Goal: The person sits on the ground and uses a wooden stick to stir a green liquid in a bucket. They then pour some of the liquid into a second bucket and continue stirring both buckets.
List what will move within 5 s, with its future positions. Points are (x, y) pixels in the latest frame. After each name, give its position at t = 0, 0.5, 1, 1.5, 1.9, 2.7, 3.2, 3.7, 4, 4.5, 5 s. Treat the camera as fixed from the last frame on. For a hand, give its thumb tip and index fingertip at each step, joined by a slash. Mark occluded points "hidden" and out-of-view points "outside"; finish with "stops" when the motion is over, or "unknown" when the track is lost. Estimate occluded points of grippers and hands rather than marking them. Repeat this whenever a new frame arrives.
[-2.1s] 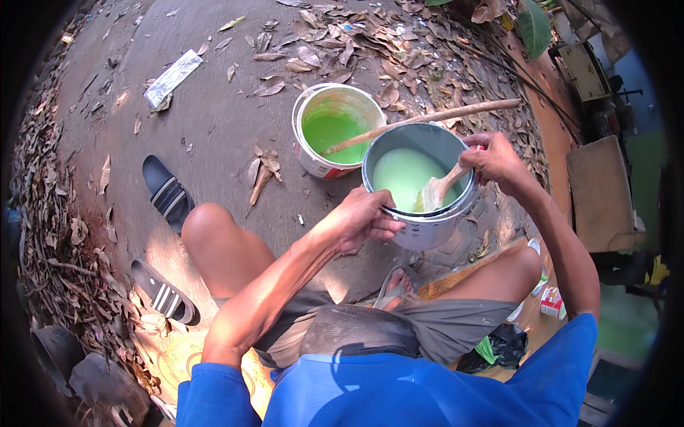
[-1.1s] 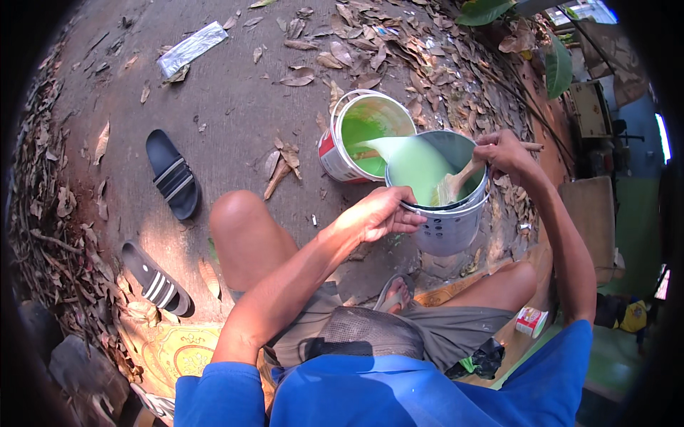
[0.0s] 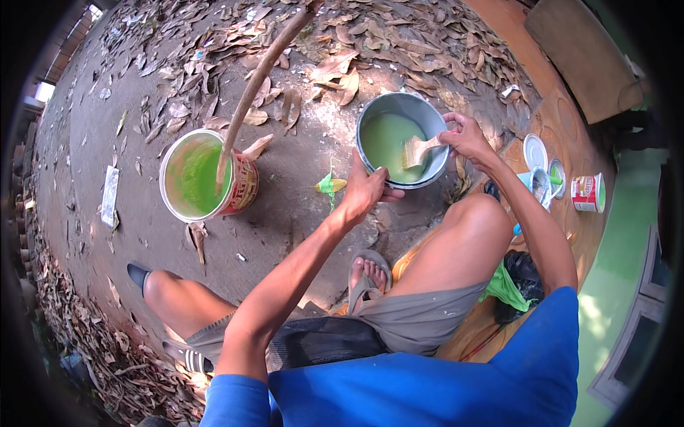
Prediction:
white paint bucket with red label: (207, 175) (207, 175) (226, 164) (236, 162) (247, 162) (249, 167) (247, 167) (246, 166) (240, 168) (241, 168) (246, 169)
grey paint bucket with yellow label: (402, 141) (356, 167) stops
long wooden stick: (254, 85) (254, 85) (269, 112) (314, 119) (341, 138) (346, 168) (353, 172) (348, 149) (358, 151) (353, 147) (364, 150)
left hand: (384, 170)/(364, 148) (303, 198)/(293, 181) (166, 168)/(179, 181) (181, 149)/(189, 167) (189, 149)/(197, 163) (192, 150)/(198, 167) (189, 150)/(196, 167) (189, 150)/(195, 170) (186, 154)/(192, 174) (187, 153)/(193, 173) (194, 152)/(197, 171)
right hand: (439, 138)/(440, 123) (388, 110)/(395, 67) (256, 136)/(258, 122) (287, 134)/(281, 127) (311, 151)/(304, 140) (314, 181)/(314, 174) (319, 185)/(323, 181) (311, 162)/(311, 158) (318, 167)/(319, 164) (307, 164)/(303, 153) (311, 168)/(313, 164)

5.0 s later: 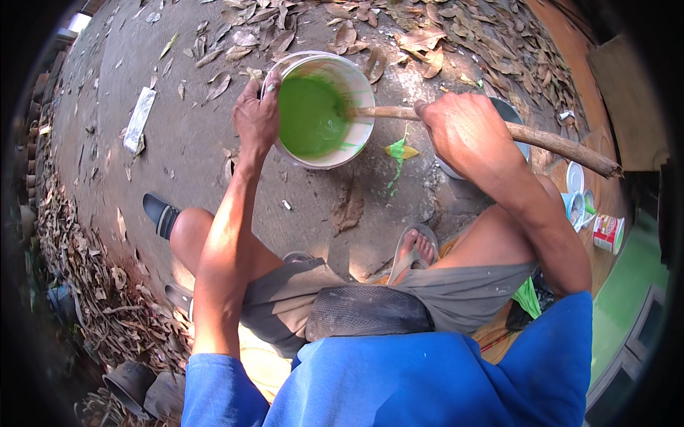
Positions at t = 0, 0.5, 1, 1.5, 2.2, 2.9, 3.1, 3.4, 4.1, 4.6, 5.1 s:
long wooden stick: (486, 124) (455, 119) (465, 139) (473, 136) (470, 121) (476, 108) (485, 127) (460, 125) (463, 123) (477, 116) (455, 132)
right hand: (433, 123)/(432, 120) (422, 117)/(424, 116) (427, 139)/(432, 137) (430, 135)/(434, 131) (420, 114)/(413, 100) (436, 105)/(438, 107) (437, 123)/(443, 124) (420, 128)/(422, 122) (426, 124)/(430, 121) (436, 110)/(444, 109) (417, 131)/(416, 121)

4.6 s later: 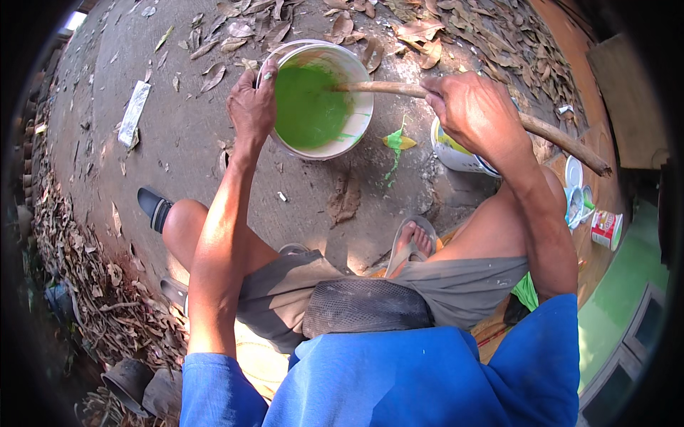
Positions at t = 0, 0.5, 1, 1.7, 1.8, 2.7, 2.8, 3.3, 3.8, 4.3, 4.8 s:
long wooden stick: (477, 105) (454, 120) (483, 123) (479, 109) (485, 120) (461, 116) (473, 118) (485, 111) (446, 109) (467, 123) (485, 110)
right hand: (434, 98)/(443, 97) (415, 119)/(414, 109) (433, 117)/(434, 111) (433, 102)/(437, 94) (434, 116)/(437, 108) (420, 117)/(423, 107) (427, 117)/(432, 108) (436, 103)/(439, 95) (410, 103)/(413, 96) (420, 122)/(422, 115) (429, 104)/(433, 101)

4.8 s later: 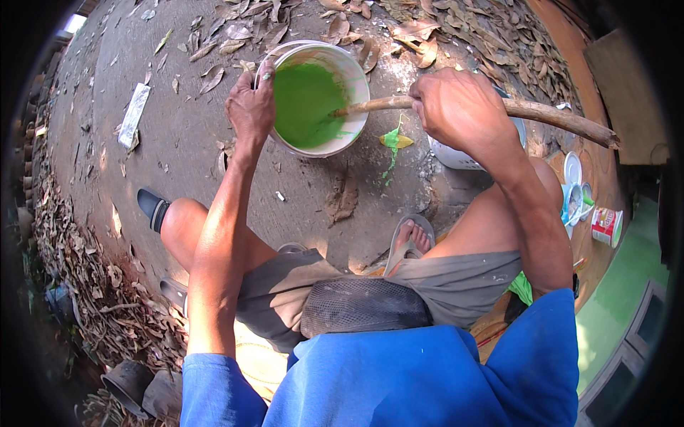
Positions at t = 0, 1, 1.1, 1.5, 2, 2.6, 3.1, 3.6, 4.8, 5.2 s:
white paint bucket with red label: (315, 100) (315, 101) (315, 101) (316, 101) (310, 101) (277, 105) stops
long wooden stick: (478, 105) (462, 117) (448, 113) (469, 107) (443, 117) (437, 76) (441, 36) (430, 34) (435, 67) (432, 61)
left hand: (271, 62)/(261, 93) (270, 62)/(259, 95) (271, 62)/(259, 95) (274, 63)/(264, 92) (263, 66)/(257, 93) (220, 96)/(229, 117) stops
right hand: (422, 100)/(426, 97) (413, 115)/(413, 107) (407, 110)/(408, 102) (420, 101)/(423, 91) (400, 114)/(404, 105) (432, 73)/(434, 61) (468, 31)/(471, 29) (459, 26)/(465, 24) (422, 67)/(417, 51) (425, 68)/(422, 52)

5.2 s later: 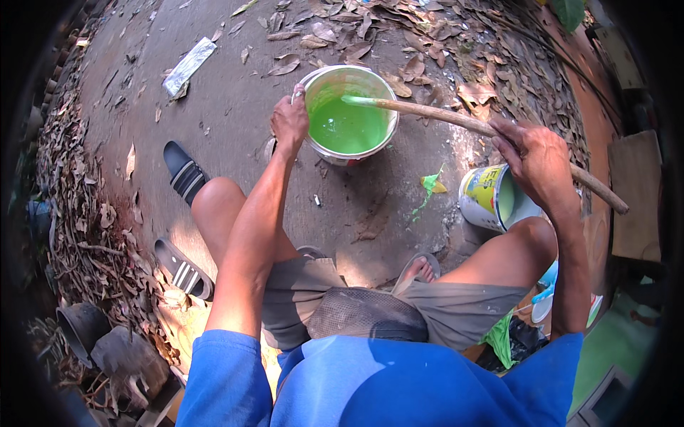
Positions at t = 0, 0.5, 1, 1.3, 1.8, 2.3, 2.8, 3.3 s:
white paint bucket with red label: (348, 114) (345, 114) (330, 113) (321, 110) (320, 111) (348, 114) (357, 116) (377, 109)
long wooden stick: (492, 130) (485, 135) (560, 191) (582, 243) (553, 238) stops
left hand: (299, 85)/(297, 108) (298, 85)/(294, 108) (288, 85)/(284, 106) (282, 83)/(284, 99) (274, 80)/(264, 91) (311, 57)/(311, 72) (327, 41)/(340, 67) (372, 47)/(361, 73)
right hand: (499, 142)/(498, 128) (524, 155)/(519, 154) (596, 237)/(590, 233) (597, 263)/(595, 262) (521, 283)/(526, 283) (478, 320)/(478, 328) (475, 324)/(478, 327) (492, 331)/(498, 332)

